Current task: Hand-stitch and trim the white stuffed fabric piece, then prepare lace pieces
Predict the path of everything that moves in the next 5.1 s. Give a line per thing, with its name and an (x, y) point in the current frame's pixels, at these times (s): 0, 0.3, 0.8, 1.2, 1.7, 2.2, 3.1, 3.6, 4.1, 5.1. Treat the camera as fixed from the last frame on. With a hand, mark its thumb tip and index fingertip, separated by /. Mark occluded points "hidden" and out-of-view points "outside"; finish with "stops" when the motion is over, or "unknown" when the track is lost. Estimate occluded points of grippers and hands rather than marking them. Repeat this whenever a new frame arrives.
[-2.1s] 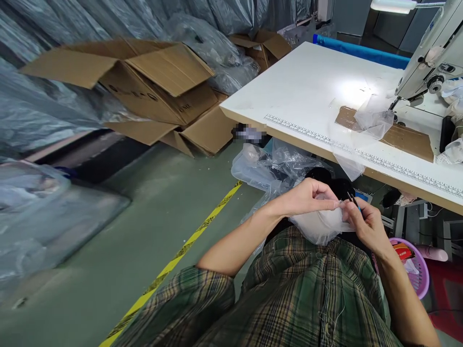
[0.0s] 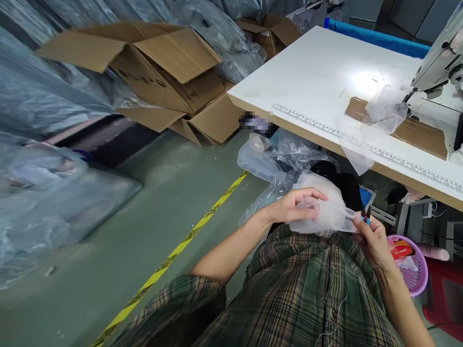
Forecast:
blue-handled thread snips: (365, 217) (353, 221) (383, 185) (364, 190) (370, 233) (408, 211) (350, 207) (344, 207) (354, 209) (363, 193)
stack of round white fabric: (315, 188) (322, 206) (315, 197) stops
sheer white fabric piece: (357, 153) (357, 153) (357, 153) (355, 156) (333, 229) (376, 211) (332, 210) (329, 208) (328, 209) hidden
sheer white fabric piece: hidden hidden hidden hidden (369, 179) (369, 179) (369, 179) (369, 179) (369, 179) (348, 174)
left hand: (321, 215)/(327, 202) (326, 195)/(326, 177) (334, 225)/(343, 205) (331, 195)/(336, 178) (350, 205)/(341, 210) (385, 195)/(363, 188) (345, 208)/(340, 189) (340, 207)/(338, 185) (341, 212)/(342, 191) (348, 200)/(345, 202)
right hand: (354, 216)/(352, 223) (338, 218)/(347, 222) (373, 171)/(364, 175) (348, 179)/(345, 185) (349, 226)/(349, 232) (395, 204)/(385, 207) (353, 203)/(352, 221) (345, 203)/(345, 217) (346, 211)/(343, 217) (350, 187)/(349, 190)

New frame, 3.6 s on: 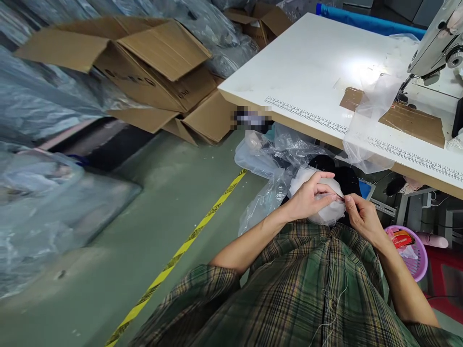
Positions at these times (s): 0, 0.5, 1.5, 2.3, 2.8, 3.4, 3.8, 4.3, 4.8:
blue-handled thread snips: (342, 199) (352, 200) (360, 184) (339, 215) (326, 201) (328, 200) (351, 208) (338, 211) (349, 205)
stack of round white fabric: (311, 191) (311, 191) (310, 193) (307, 188) (307, 188) (307, 188) (307, 188) (307, 188) (316, 204)
sheer white fabric piece: (365, 154) (365, 154) (345, 166) (317, 201) (311, 203) (311, 205) (314, 203) (309, 216) (318, 203)
left hand: (338, 199)/(335, 177) (339, 204)/(339, 183) (345, 192)/(343, 194) (325, 207)/(324, 205) (323, 205)/(322, 205) (322, 205)/(322, 206) (314, 210)/(314, 211) (320, 203)/(315, 207) (326, 182)/(325, 179)
right hand: (343, 195)/(343, 209) (344, 202)/(341, 209) (347, 178)/(347, 182) (326, 210)/(323, 214) (327, 198)/(328, 215) (325, 199)/(325, 210) (336, 208)/(338, 212) (322, 215)/(323, 208) (336, 204)/(339, 204)

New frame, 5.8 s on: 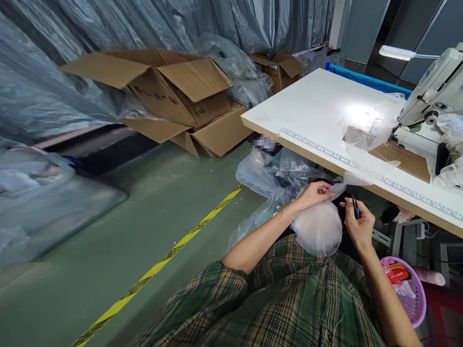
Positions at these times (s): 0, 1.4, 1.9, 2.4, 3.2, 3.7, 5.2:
blue-handled thread snips: (355, 208) (340, 216) (329, 211) (332, 211) (360, 203) (354, 209) (346, 215)
sheer white fabric piece: (337, 190) (324, 219) (319, 218) (319, 219) (337, 225) (325, 228) (330, 233)
left hand: (336, 195)/(332, 191) (328, 216)/(326, 217) (327, 214)/(326, 218) (331, 210)/(327, 214) (344, 213)/(344, 200) (342, 205)/(345, 204) (343, 217)/(334, 218)
right hand: (346, 200)/(342, 201) (345, 208)/(328, 222) (332, 208)/(326, 223) (334, 207)/(328, 221) (350, 202)/(344, 207) (340, 209)/(339, 207) (349, 214)/(341, 228)

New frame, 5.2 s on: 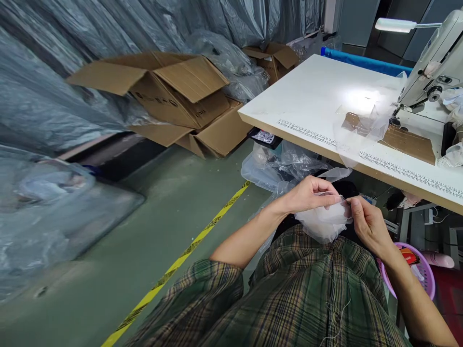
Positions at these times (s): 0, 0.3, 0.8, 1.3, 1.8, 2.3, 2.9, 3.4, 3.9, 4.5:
blue-handled thread snips: (347, 201) (342, 200) (341, 201) (353, 215) (356, 231) (345, 216) (344, 216) (344, 216) (358, 216) (336, 197)
stack of round white fabric: (322, 223) (322, 223) (322, 223) (322, 223) (323, 215) (321, 209) (321, 208) (321, 209) (321, 206) (315, 200)
sheer white fabric piece: (326, 213) (325, 214) (325, 215) (321, 222) (324, 216) hidden hidden hidden hidden hidden
left hand: (344, 202)/(336, 205) (345, 205)/(337, 206) (343, 206)/(336, 208) (343, 217)/(337, 218) (328, 196)/(328, 189) (321, 229)/(321, 206) (316, 222)/(316, 199) (316, 201)/(316, 203) (336, 239)/(338, 212) (324, 222)/(329, 199)
right hand: (350, 199)/(344, 215) (343, 200)/(341, 211) (342, 201)/(343, 216) (338, 216)/(342, 212) (346, 224)/(350, 232) (331, 215)/(333, 210) (330, 214)/(336, 211) (333, 212)/(334, 216) (346, 207)/(348, 205) (331, 190)/(327, 196)

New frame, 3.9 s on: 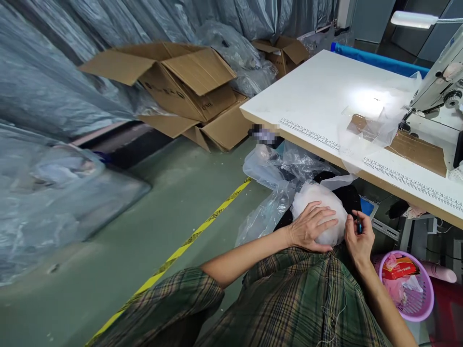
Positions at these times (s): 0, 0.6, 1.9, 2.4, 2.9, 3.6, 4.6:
blue-handled thread snips: (358, 225) (336, 201) (363, 188) (346, 198) (343, 198) (355, 214) (389, 229)
stack of round white fabric: (319, 212) (314, 204) (323, 220) (323, 220) (323, 220) (322, 213) (322, 222)
sheer white fabric piece: (339, 180) (339, 180) (334, 196) (322, 212) (321, 209) (323, 212) hidden
sheer white fabric piece: hidden hidden (346, 169) (346, 169) (346, 169) (346, 169) (353, 219)
left hand: (332, 247)/(337, 219) (322, 226)/(329, 203) (353, 187)/(348, 187) (344, 202)/(340, 202) (341, 200)/(337, 201) (331, 194)/(331, 189) (375, 219)/(370, 214)
right hand: (346, 215)/(348, 212) (331, 195)/(327, 200) (363, 188)/(351, 196) (351, 197)/(348, 217) (345, 196)/(345, 213) (343, 206)/(347, 204) (367, 223)/(367, 229)

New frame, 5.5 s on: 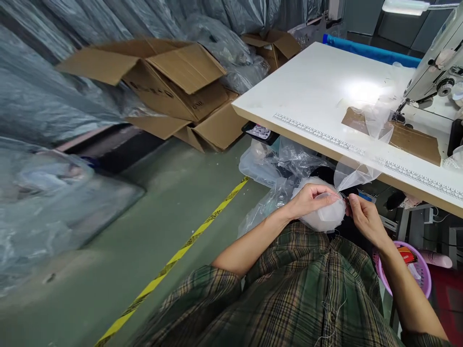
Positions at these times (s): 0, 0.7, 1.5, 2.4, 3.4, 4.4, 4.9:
blue-handled thread snips: (346, 199) (337, 195) (364, 201) (363, 204) (348, 208) (352, 215) (354, 215)
sheer white fabric piece: (325, 204) (323, 204) (329, 208) (327, 209) (328, 217) (328, 213) (319, 205)
left hand: (341, 200)/(339, 200) (339, 198)/(336, 202) (334, 212)/(327, 207) (349, 201)/(341, 197) (347, 211)/(341, 212) (340, 230)/(343, 187) (318, 190)/(317, 175)
right hand: (351, 194)/(348, 213) (337, 194)/(343, 210) (343, 199)/(345, 202) (345, 198)/(344, 206) (354, 209)/(344, 216) (331, 219)/(333, 219) (346, 208)/(346, 219)

